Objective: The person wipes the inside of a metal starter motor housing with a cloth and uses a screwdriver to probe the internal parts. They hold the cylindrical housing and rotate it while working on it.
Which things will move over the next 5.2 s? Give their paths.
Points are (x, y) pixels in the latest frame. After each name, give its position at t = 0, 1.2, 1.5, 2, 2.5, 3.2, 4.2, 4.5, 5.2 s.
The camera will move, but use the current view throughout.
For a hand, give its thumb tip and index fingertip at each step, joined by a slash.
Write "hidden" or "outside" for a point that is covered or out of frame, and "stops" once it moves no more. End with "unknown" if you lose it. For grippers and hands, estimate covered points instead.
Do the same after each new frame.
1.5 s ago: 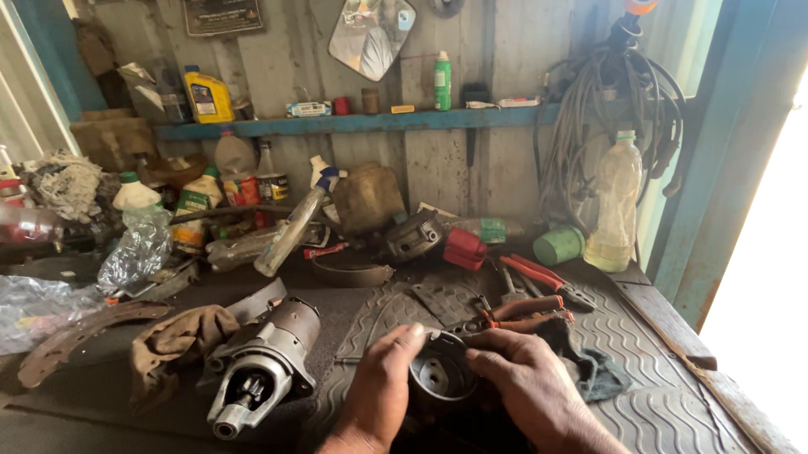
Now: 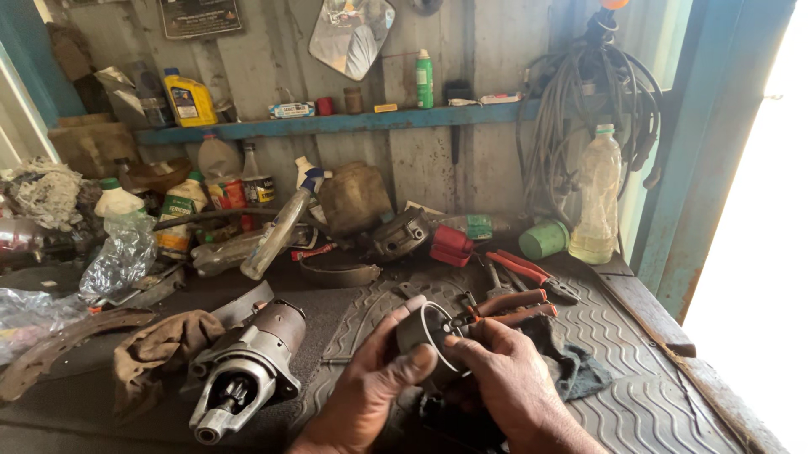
round metal end housing: (433, 340) (430, 355) (440, 366) (444, 366) (430, 356) (383, 350) (389, 329) (390, 327) (385, 334)
left hand: (423, 349)/(425, 306) (412, 337)/(445, 327) (433, 364)/(444, 322) (441, 371)/(449, 318) (425, 352)/(440, 315) (353, 294)/(391, 331) (353, 297)/(385, 327) stops
right hand: (449, 335)/(446, 340) (446, 355)/(444, 340) (455, 355)/(451, 344) (457, 349)/(450, 343) (446, 343)/(441, 343) (423, 401)/(405, 357) (402, 431)/(390, 329) (401, 430)/(389, 326) (429, 381)/(435, 315)

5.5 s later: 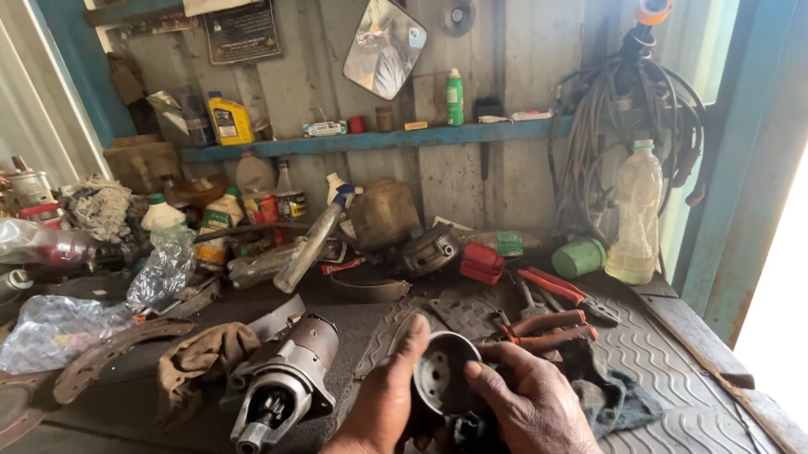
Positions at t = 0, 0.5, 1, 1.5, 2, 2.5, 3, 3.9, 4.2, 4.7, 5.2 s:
round metal end housing: (447, 373) (461, 362) (465, 363) (460, 358) (470, 352) (471, 352) (469, 353) (443, 348) (418, 354) (420, 365) (417, 363)
dark blue-grey cloth: (609, 397) (609, 397) (609, 397) (609, 397) (609, 397) (609, 397) (609, 397) (609, 397) (609, 397) (569, 405) (555, 369)
left hand: (410, 325)/(443, 339) (439, 361)/(454, 342) (443, 370)/(469, 348) (446, 372)/(462, 348) (454, 367)/(467, 338) (454, 368)/(467, 338) (445, 355)/(460, 336) (408, 326)/(442, 336) (375, 314)/(428, 331) (383, 317)/(432, 346) (378, 318)/(426, 343)
right hand: (468, 366)/(476, 357) (476, 364)/(481, 355) (486, 354)/(484, 357) (486, 364)/(491, 349) (504, 342)/(489, 342) (502, 342)/(482, 347) (507, 343)/(485, 346) (475, 366)/(459, 372) (459, 392)/(460, 388) (508, 432)/(509, 416) (569, 352)/(583, 356)

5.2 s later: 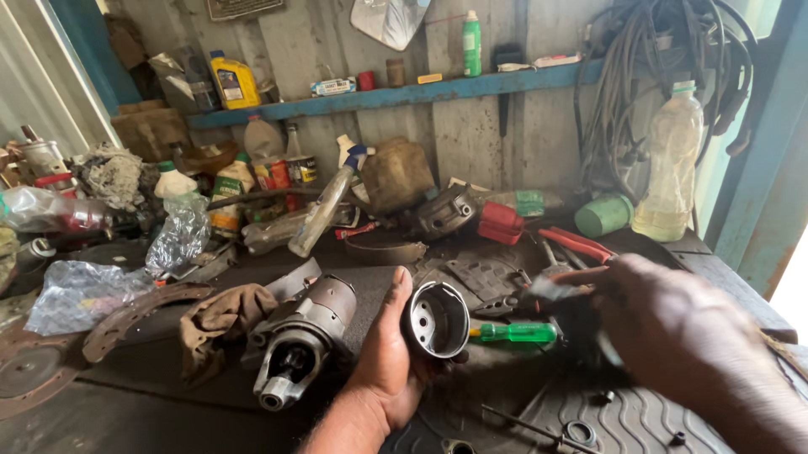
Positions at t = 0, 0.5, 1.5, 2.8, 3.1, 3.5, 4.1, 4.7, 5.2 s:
round metal end housing: (437, 320) (433, 326) (454, 339) (453, 361) stops
green-handled screwdriver: (492, 333) (492, 333) (588, 287) (583, 378) (578, 381) (577, 374) (572, 369) (578, 357) (576, 360)
dark blue-grey cloth: (593, 322) (638, 337) stops
left hand: (395, 274)/(447, 300) (390, 277)/(449, 305) (427, 287)/(460, 320) (437, 309)/(459, 336) (439, 309)/(457, 338) stops
right hand: (602, 308)/(616, 312) (532, 356)/(514, 320) (569, 278)/(581, 267) (482, 370)/(483, 353) (478, 370)/(477, 351) (473, 371)/(474, 353) (475, 367)/(475, 350) stops

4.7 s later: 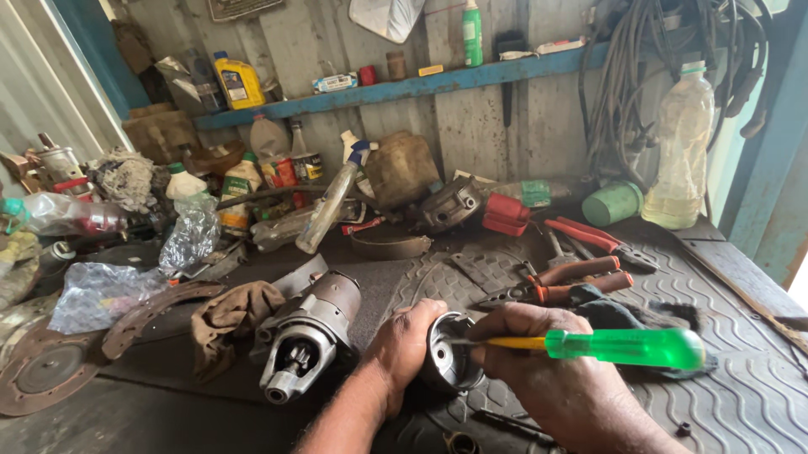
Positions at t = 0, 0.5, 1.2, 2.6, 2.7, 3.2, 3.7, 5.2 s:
green-handled screwdriver: (572, 346) (571, 348) (568, 350) (568, 360) (567, 371) (562, 359) stops
right hand: (474, 362)/(474, 344) (479, 358)/(480, 343) (474, 378)/(474, 361) (469, 374)/(463, 359) (471, 377)/(464, 363) (467, 381)/(462, 362) (464, 375)/(463, 361) (462, 388)/(457, 372)

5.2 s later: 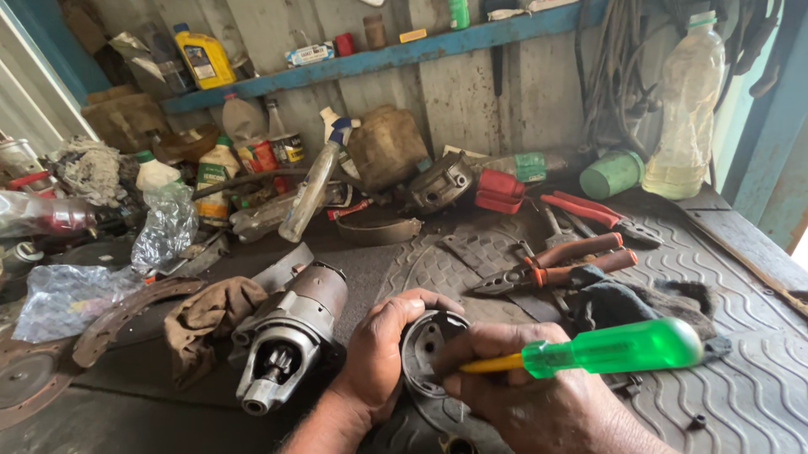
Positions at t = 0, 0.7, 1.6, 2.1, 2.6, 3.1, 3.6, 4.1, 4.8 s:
green-handled screwdriver: (558, 357) (561, 363) (563, 358) (564, 336) (601, 305) (582, 330) (570, 353) (572, 353) (574, 340)
right hand: (452, 396)/(446, 377) (449, 377)/(445, 360) (454, 374)/(447, 354) (465, 353)/(461, 341) (505, 319)/(503, 316) (468, 351)/(464, 337) (463, 359)/(455, 342) (468, 368)/(457, 349) (465, 368)/(458, 353)

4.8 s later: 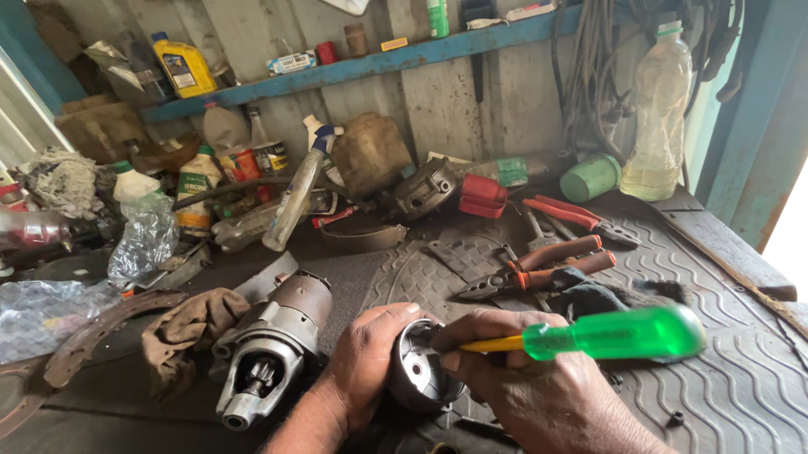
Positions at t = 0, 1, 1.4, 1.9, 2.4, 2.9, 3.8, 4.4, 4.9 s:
round metal end housing: (424, 367) (424, 362) (434, 353) (437, 342) (435, 352) (428, 353) (431, 362) (427, 358) (442, 363)
green-handled screwdriver: (553, 340) (542, 339) (558, 327) (579, 305) (546, 332) (530, 351) (522, 342) (537, 323) (536, 337)
left hand: (409, 310)/(438, 328) (408, 307)/(432, 324) (413, 301)/(441, 308) (415, 352)/(440, 305) (407, 369)/(447, 320) (422, 323)/(448, 304) (414, 312)/(453, 311) (413, 311)/(448, 304) (426, 308)/(456, 311)
right hand: (447, 371)/(441, 356) (446, 366)/(442, 345) (465, 355)/(464, 337) (475, 336)/(473, 331) (466, 363)/(466, 345) (454, 380)/(450, 360) (447, 387)/(443, 369) (449, 365)/(445, 353) (459, 383)/(453, 369)

